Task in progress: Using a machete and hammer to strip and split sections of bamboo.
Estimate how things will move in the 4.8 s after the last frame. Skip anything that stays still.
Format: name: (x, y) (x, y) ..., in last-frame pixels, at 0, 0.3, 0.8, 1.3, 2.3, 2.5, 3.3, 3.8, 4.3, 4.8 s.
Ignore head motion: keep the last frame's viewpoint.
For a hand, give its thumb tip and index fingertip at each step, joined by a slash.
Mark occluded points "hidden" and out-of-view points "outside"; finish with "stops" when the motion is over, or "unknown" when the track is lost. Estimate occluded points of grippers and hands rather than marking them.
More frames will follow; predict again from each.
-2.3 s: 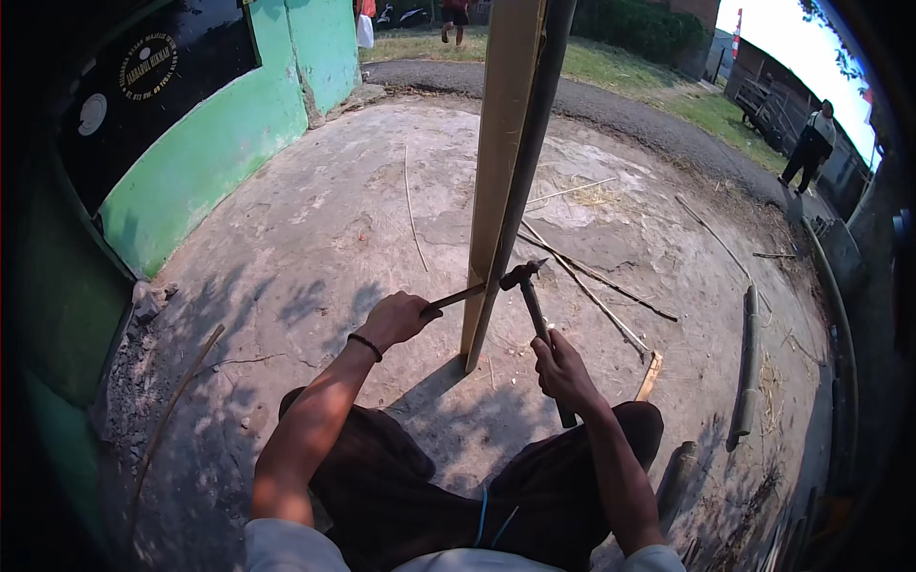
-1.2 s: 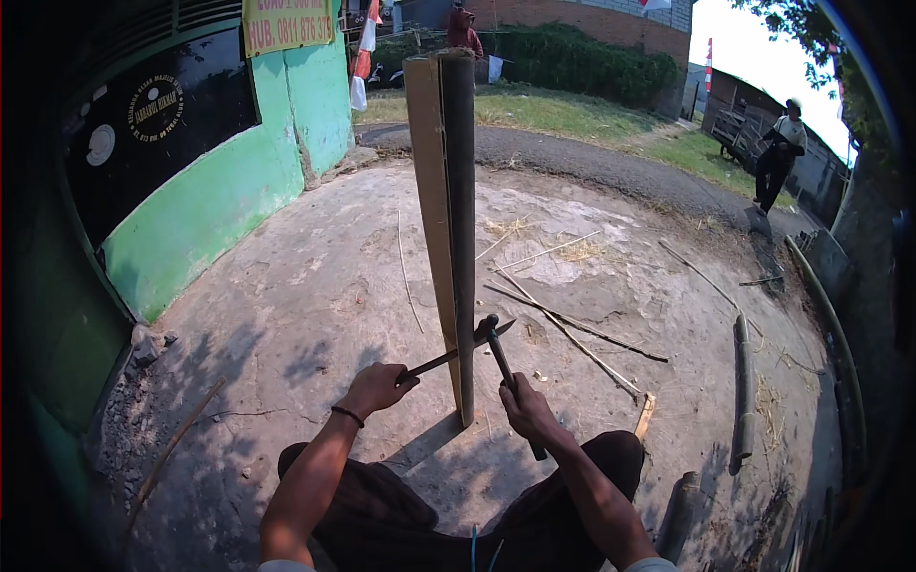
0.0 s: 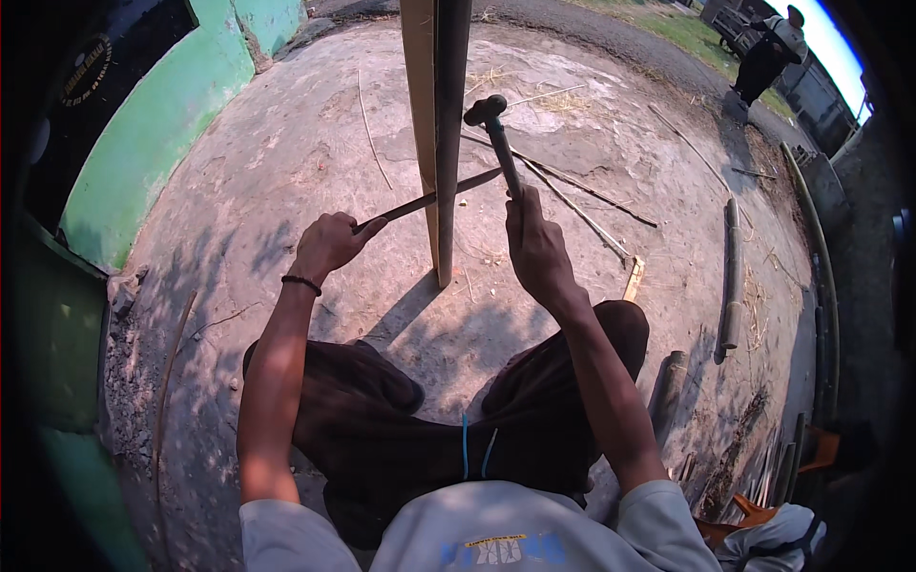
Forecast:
machete with dark blade: (418, 204) (419, 210) (410, 201) (410, 211) (401, 210) (398, 209) (409, 216) (411, 214) (412, 218) (414, 222)
ball-peen hammer with teal grip: (510, 169) (518, 186) (495, 209) (488, 218) (488, 219) (509, 165) (499, 221) (495, 213) (493, 217) (494, 226)
wide half-round bamboo section: (437, 93) (443, 121) (425, 143) (425, 151) (413, 154) (411, 156) (424, 144) (428, 143) (438, 162) (441, 181)
left hand: (384, 219)/(348, 240) (383, 222)/(343, 240) (376, 216)/(336, 240) (376, 226)/(336, 245) (374, 224)/(334, 248) (370, 224)/(331, 247) (383, 227)/(343, 244) (387, 228)/(348, 246) (389, 235)/(350, 250) (391, 238)/(353, 253)
right hand: (509, 207)/(516, 196) (517, 210)/(516, 210) (495, 230)/(501, 231) (488, 236)/(498, 238) (482, 232)/(495, 232) (503, 186)/(507, 202) (500, 228)/(511, 234) (493, 228)/(506, 230) (493, 232)/(503, 236) (491, 236)/(501, 244)

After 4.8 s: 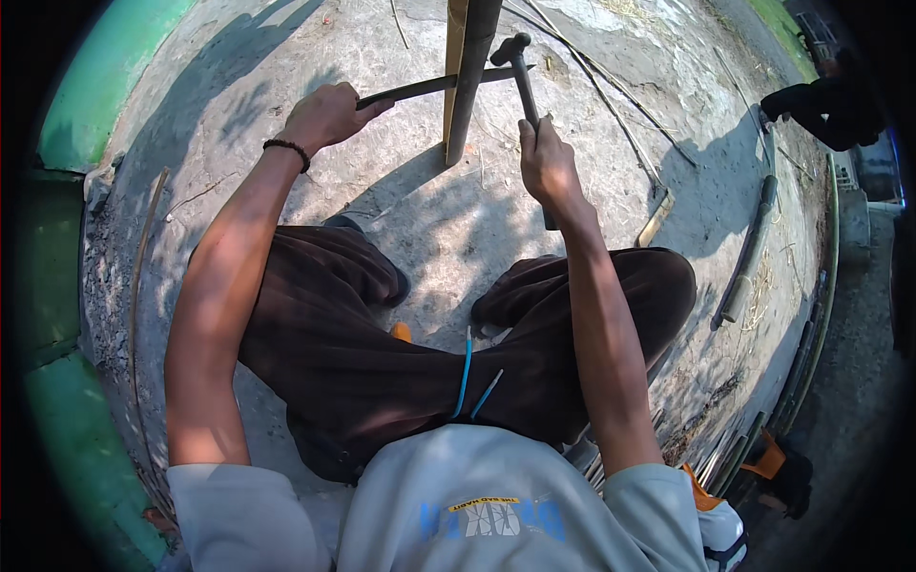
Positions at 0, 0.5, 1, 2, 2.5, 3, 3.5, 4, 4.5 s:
machete with dark blade: (425, 87) (419, 96) (421, 100) (419, 108) (419, 113) (416, 117) (416, 130) stops
ball-peen hammer with teal grip: (530, 109) (543, 96) (521, 139) (512, 140) (508, 147) (504, 137) (503, 148) (506, 148) (520, 125)
wide half-round bamboo section: (469, 43) (459, 73) (456, 95) (454, 91) (454, 87) (452, 98) (455, 91) (464, 90) (462, 85)
left hand: (392, 103)/(341, 119) (380, 112)/(332, 124) (389, 119)/(341, 131) (388, 119)/(339, 130) (392, 125)/(343, 133) (392, 125)/(345, 134) (388, 139)/(346, 139) (393, 143)/(350, 148) (393, 144)/(351, 150)
right hand: (524, 121)/(533, 133) (535, 109)/(542, 125) (513, 145)/(523, 154) (503, 144)/(515, 152) (501, 148)/(512, 159) (498, 136)/(511, 147) (498, 149)/(509, 157) (499, 148)/(507, 165) (509, 130)/(515, 146)

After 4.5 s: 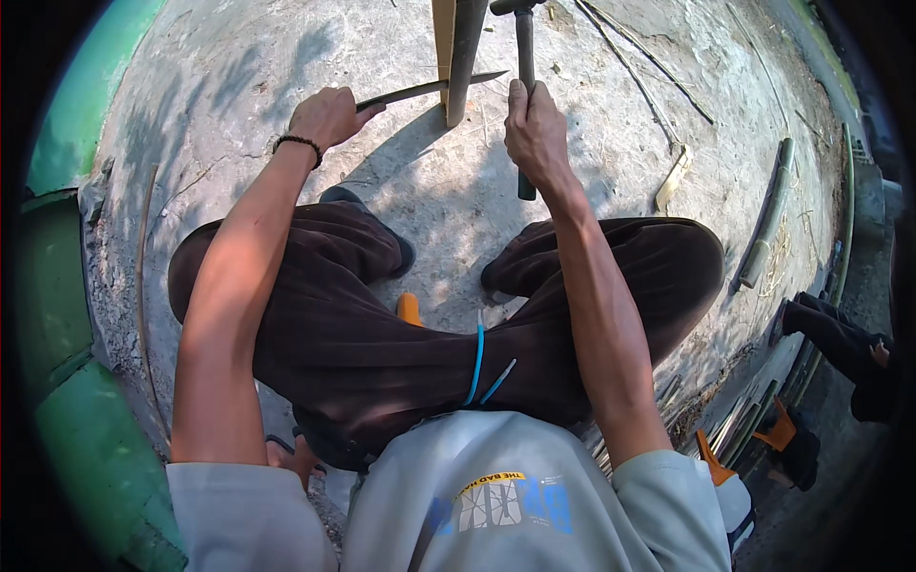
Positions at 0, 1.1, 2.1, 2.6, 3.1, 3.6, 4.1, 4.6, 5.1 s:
machete with dark blade: (417, 90) (424, 99) (412, 120) (416, 116) (432, 111) (415, 115) (416, 107) (395, 62) (387, 69)
ball-peen hammer with teal grip: (527, 74) (525, 108) (521, 96) (537, 176) hidden hidden hidden (558, 215) (558, 215)
wide half-round bamboo section: (458, 34) outside outside outside outside outside outside hidden outside
left hand: (384, 103)/(339, 115) (400, 109)/(360, 114) (384, 140)/(351, 152) (387, 134)/(353, 148) (406, 125)/(374, 133) (392, 129)/(360, 129) (390, 118)/(358, 119) (373, 74)/(341, 87) (366, 88)/(337, 105)
right hand: (514, 81)/(521, 98) (501, 113)/(512, 127) (511, 137)/(513, 142) (536, 199)/(538, 201) (573, 241)/(581, 236) unknown

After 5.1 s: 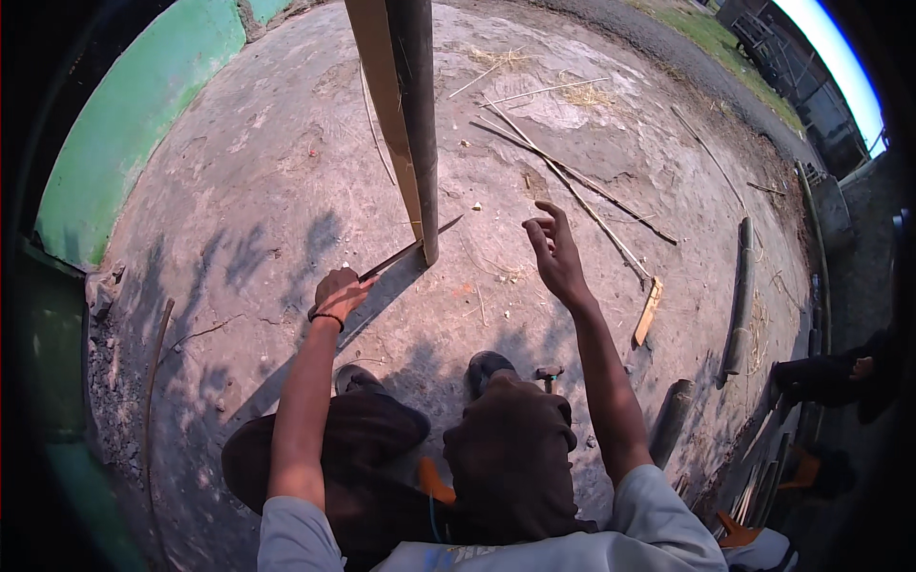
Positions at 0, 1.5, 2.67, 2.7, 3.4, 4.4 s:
ball-peen hammer with teal grip: (550, 388) (498, 266) (527, 346) (530, 350) (515, 270) (529, 184)
wide half-round bamboo section: (402, 86) (387, 107) (362, 95) (363, 94) (400, 86) (423, 126)
right hand: (530, 223)/(539, 201) (486, 272)/(492, 259) (514, 336)/(514, 346) (518, 342)/(518, 352) (495, 271)/(498, 278) (504, 205)/(504, 208)

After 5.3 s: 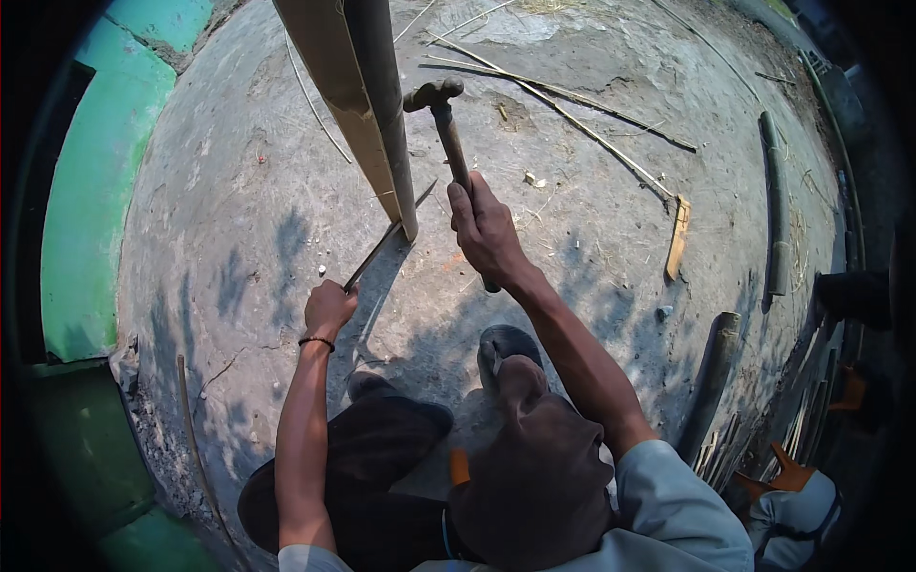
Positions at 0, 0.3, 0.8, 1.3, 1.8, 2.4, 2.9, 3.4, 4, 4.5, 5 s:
machete with dark blade: (378, 249) (389, 250) (392, 248) (387, 249) (395, 247) (404, 236) (414, 220) (418, 240) (374, 360) (366, 360) (398, 234)
ball-peen hammer with teal grip: (458, 166) (466, 231) (457, 224) (472, 254) (470, 137) (534, 241) (619, 340) (605, 352) stops
wide half-round bamboo section: (361, 89) (341, 73) (330, 102) (338, 108) (359, 78) (421, 58) (474, 90) (480, 105) (462, 205) (465, 155) (400, 51)
left hand: (358, 284)/(342, 297) (371, 279)/(355, 287) (368, 285)/(357, 295) (368, 289)/(350, 297) (373, 286)/(362, 295) (389, 275)/(376, 285) (399, 249)/(390, 248) (410, 269)/(388, 286) (332, 384)/(306, 393) (322, 397)/(294, 400) (365, 271)/(353, 281)
right hand: (454, 186)/(458, 195) (456, 231)/(467, 235) (450, 224)/(461, 228) (469, 262)/(481, 263) (468, 152)/(480, 168) (532, 241)/(533, 251) (614, 339)/(612, 344) (605, 364)/(610, 357) (482, 182)/(462, 195) (497, 144)/(456, 149) (392, 50)/(407, 23)

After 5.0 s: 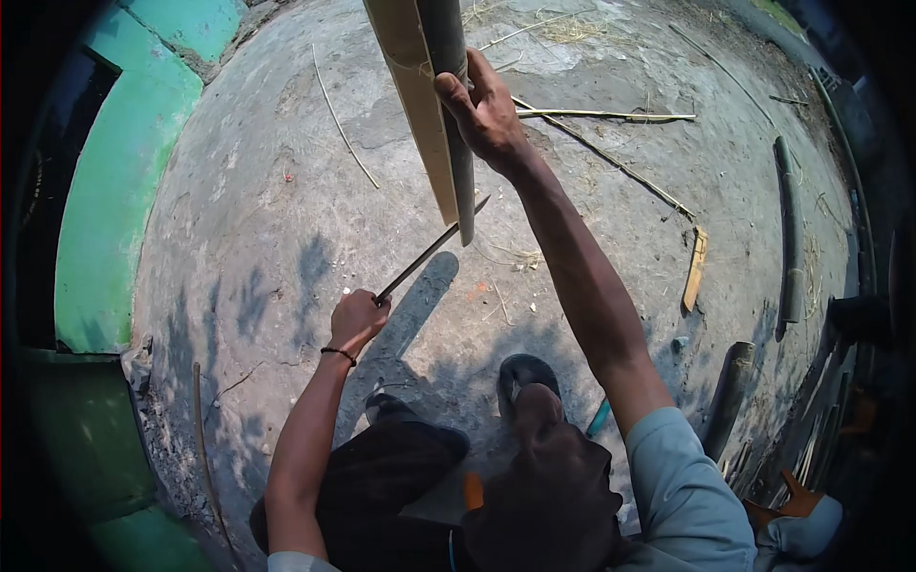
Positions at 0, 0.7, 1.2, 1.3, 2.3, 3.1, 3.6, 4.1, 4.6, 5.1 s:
machete with dark blade: (422, 260) (454, 280) (463, 278) (466, 278) (459, 278) (450, 279) (453, 281) (456, 303) (355, 347) (367, 332)
ball-peen hammer with teal grip: (604, 409) (604, 409) (604, 409) (604, 409) (618, 372) (581, 269) (567, 257) (588, 318) (617, 339) (617, 339)
wide half-round bamboo section: (432, 79) (539, 117) (535, 100) (521, 96) (495, 119) (480, 139) (490, 153) (436, 161) (352, 284) (438, 366)
narrow split bamboo slat: hidden hidden hidden hidden hidden hidden (580, 171) (650, 189) (709, 231) (709, 231)
left hand: (388, 295)/(375, 304) (419, 300)/(407, 302) (417, 305)/(408, 305) (418, 308)/(408, 308) (417, 311)/(405, 311) (402, 307)/(392, 309) (407, 307)/(396, 307) (426, 340)/(410, 349) (374, 364)/(373, 392) (402, 400)/(391, 401)
right hand: (431, 81)/(442, 52) (547, 162)/(532, 118) (553, 204)/(563, 141) (554, 210)/(565, 143) (610, 368)/(610, 377) (573, 289)/(574, 287) (561, 274)/(568, 277) (586, 323)/(579, 325) (360, 297)/(341, 258) (493, 196)/(481, 179)

